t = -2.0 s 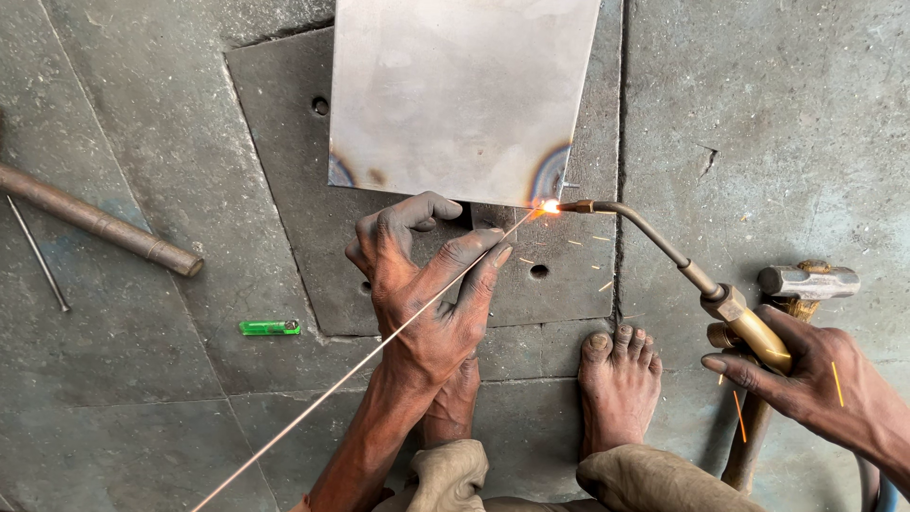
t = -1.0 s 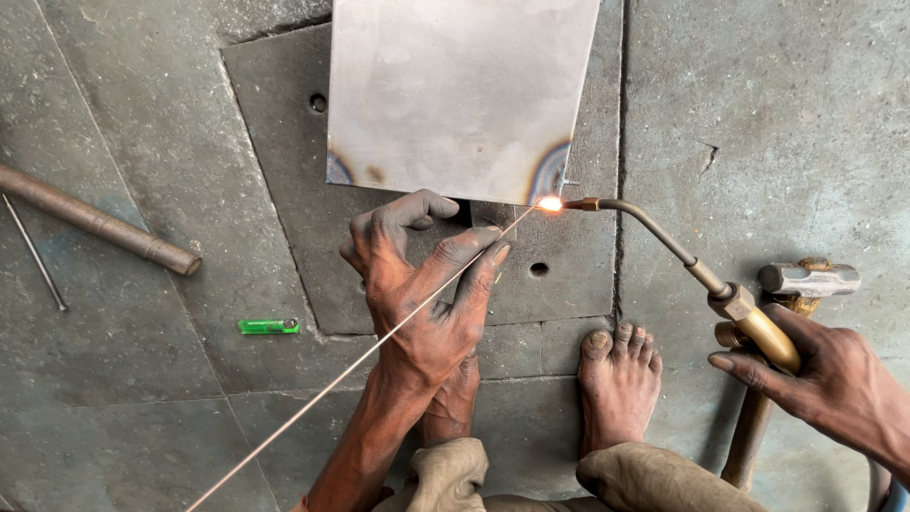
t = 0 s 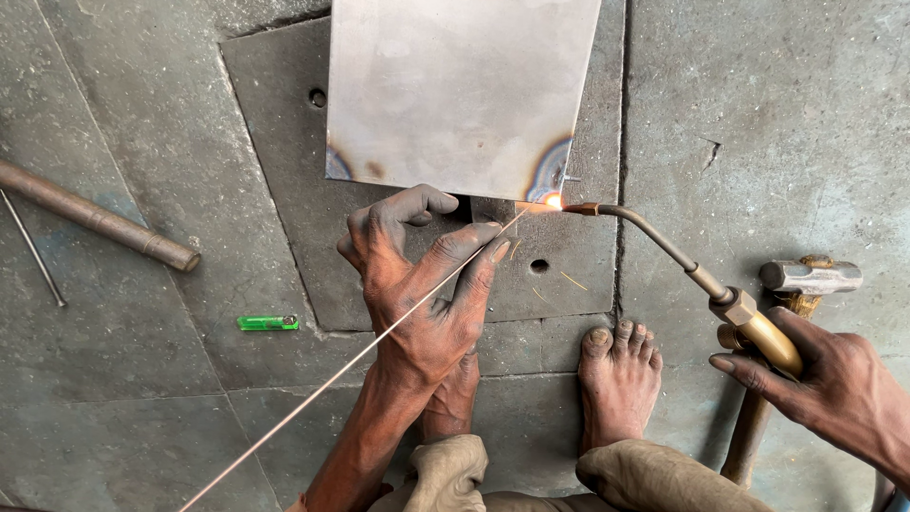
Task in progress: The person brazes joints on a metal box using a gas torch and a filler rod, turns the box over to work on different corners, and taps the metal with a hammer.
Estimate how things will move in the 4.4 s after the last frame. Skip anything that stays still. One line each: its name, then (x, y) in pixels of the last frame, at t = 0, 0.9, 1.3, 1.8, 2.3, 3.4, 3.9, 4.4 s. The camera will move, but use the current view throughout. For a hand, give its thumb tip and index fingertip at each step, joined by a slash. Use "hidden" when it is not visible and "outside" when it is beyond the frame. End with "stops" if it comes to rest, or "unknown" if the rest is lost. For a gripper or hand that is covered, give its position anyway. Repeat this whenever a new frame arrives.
thin copper-colored filler rod: (354, 360) (361, 356) (361, 357) (363, 357) (364, 357) (352, 359) (350, 357) (327, 359)
left hand: (505, 256)/(493, 235) (505, 260)/(494, 236) (505, 259)/(493, 238) (505, 261)/(493, 239) (505, 262)/(491, 238) (530, 257)/(515, 238) stops

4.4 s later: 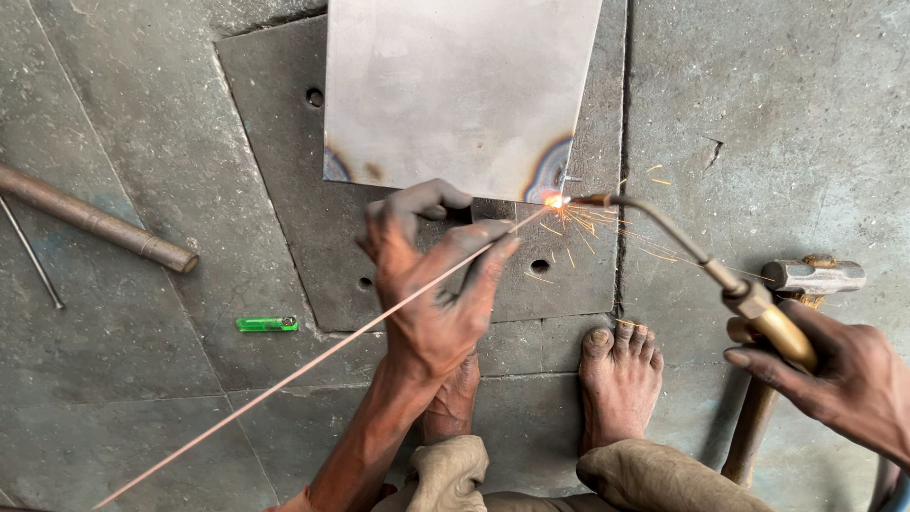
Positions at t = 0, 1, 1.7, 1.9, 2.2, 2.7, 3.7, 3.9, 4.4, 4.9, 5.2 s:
brass gas torch: (732, 283) (723, 288) (727, 291) (739, 293) (881, 280) (598, 376) (598, 345) (602, 346) (604, 343) (744, 284) (850, 202)
thin copper-colored filler rod: (326, 356) (279, 356) (293, 347) (297, 350) (303, 333) (172, 289) (147, 296) (155, 294) (161, 290) (174, 340) (155, 396)
left hand: (524, 254)/(507, 236) (477, 245)/(463, 222) (478, 246)/(463, 226) (485, 247)/(470, 229) (447, 251)/(439, 235) (127, 334)/(174, 321) (96, 337)/(145, 337) (105, 336)/(151, 335) (115, 333)/(156, 332) (158, 345)/(208, 301) (222, 324)/(217, 302)
right hand: (734, 373)/(751, 340) (724, 366)/(744, 337) (729, 370)/(750, 335) (737, 375)/(758, 339) (744, 386)/(759, 360) (599, 443)/(595, 406) (596, 416)/(595, 392) (599, 416)/(598, 393) (596, 415)/(601, 401) (644, 374)/(655, 363) (610, 389)/(625, 370)

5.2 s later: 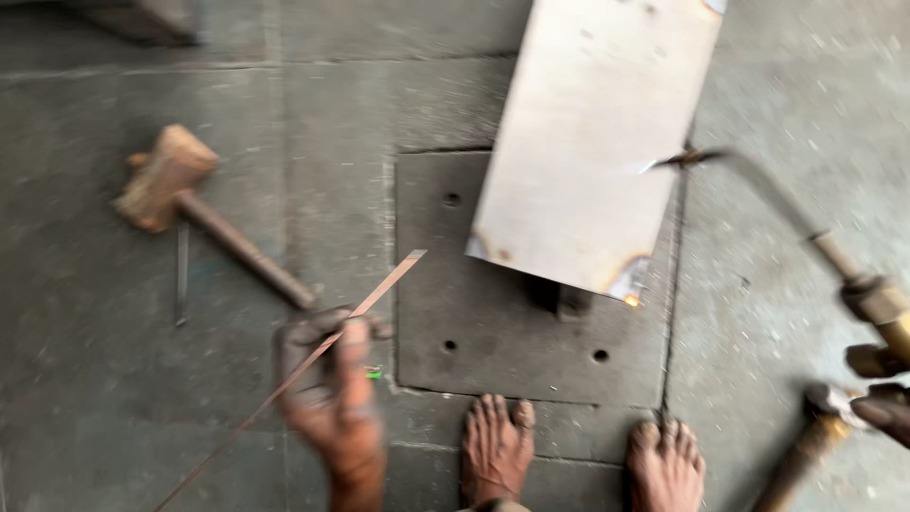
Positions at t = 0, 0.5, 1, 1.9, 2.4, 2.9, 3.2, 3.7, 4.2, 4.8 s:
brass gas torch: (850, 276) (720, 250) (702, 256) (702, 255) (703, 256) stops
thin copper-colored filler rod: (289, 383) (368, 335) (374, 331) (372, 330) (372, 329) (378, 333) (377, 341) stops
left hand: (349, 326)/(344, 307) (439, 284)/(438, 275) (440, 280)/(437, 274) (446, 276)/(440, 266) (446, 278)/(442, 268) (453, 279)/(445, 268) (457, 282)/(445, 267) (462, 281)/(448, 266) (462, 281)/(447, 268) (455, 276)/(442, 265)
right hand: (638, 440)/(650, 422) (753, 359)/(769, 320) (741, 360)/(770, 320) (753, 366)/(781, 329) (751, 362)/(791, 328) (765, 363)/(802, 321) (767, 364)/(807, 325) (771, 365)/(811, 326) (757, 362)/(792, 321) (762, 362)/(801, 321)

